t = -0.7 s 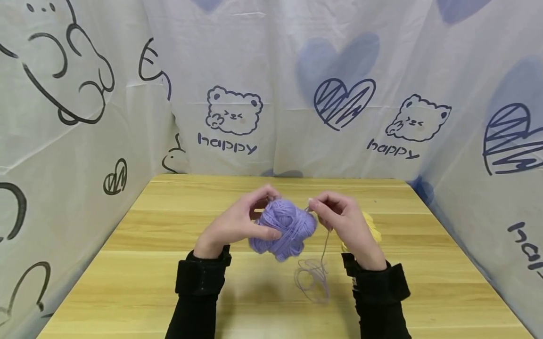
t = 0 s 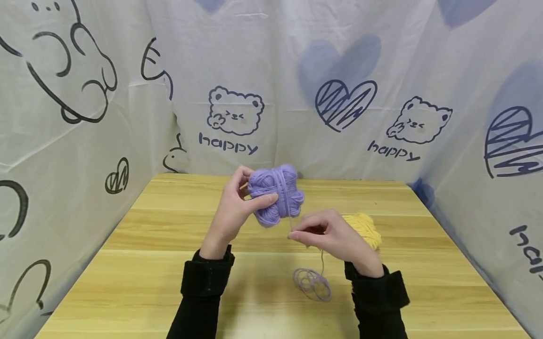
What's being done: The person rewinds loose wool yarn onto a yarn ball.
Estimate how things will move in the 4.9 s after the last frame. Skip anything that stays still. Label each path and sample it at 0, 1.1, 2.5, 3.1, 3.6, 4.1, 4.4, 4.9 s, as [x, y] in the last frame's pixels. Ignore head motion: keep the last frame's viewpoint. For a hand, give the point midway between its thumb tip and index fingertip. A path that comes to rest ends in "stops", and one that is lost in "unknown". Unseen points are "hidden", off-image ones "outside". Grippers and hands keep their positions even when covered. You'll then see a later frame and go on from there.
purple yarn ball: [276, 195] [276, 217] [281, 227] [276, 193] [279, 216] [279, 222] [277, 201] [276, 209]
left hand: [265, 190] [275, 209] [280, 215] [262, 186] [271, 204] [278, 212] [268, 193] [265, 196]
right hand: [290, 237] [295, 217] [304, 210] [284, 236] [302, 232] [306, 212] [289, 230] [294, 235]

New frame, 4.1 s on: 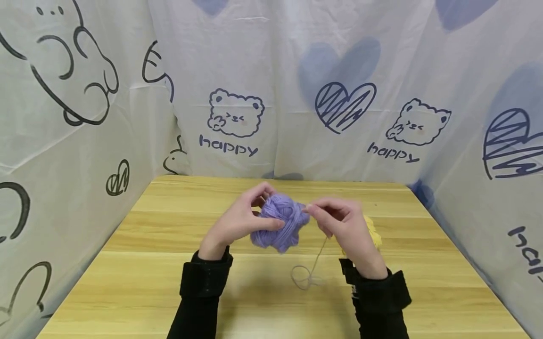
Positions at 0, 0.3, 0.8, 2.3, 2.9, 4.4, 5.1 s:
purple yarn ball: [279, 222] [277, 202] [276, 210] [277, 231] [279, 238] [280, 210] hidden
left hand: [278, 213] [268, 194] [265, 197] [272, 211] [282, 224] [268, 195] unknown
right hand: [306, 212] [289, 231] [294, 235] [302, 230] [318, 207] [299, 236] unknown

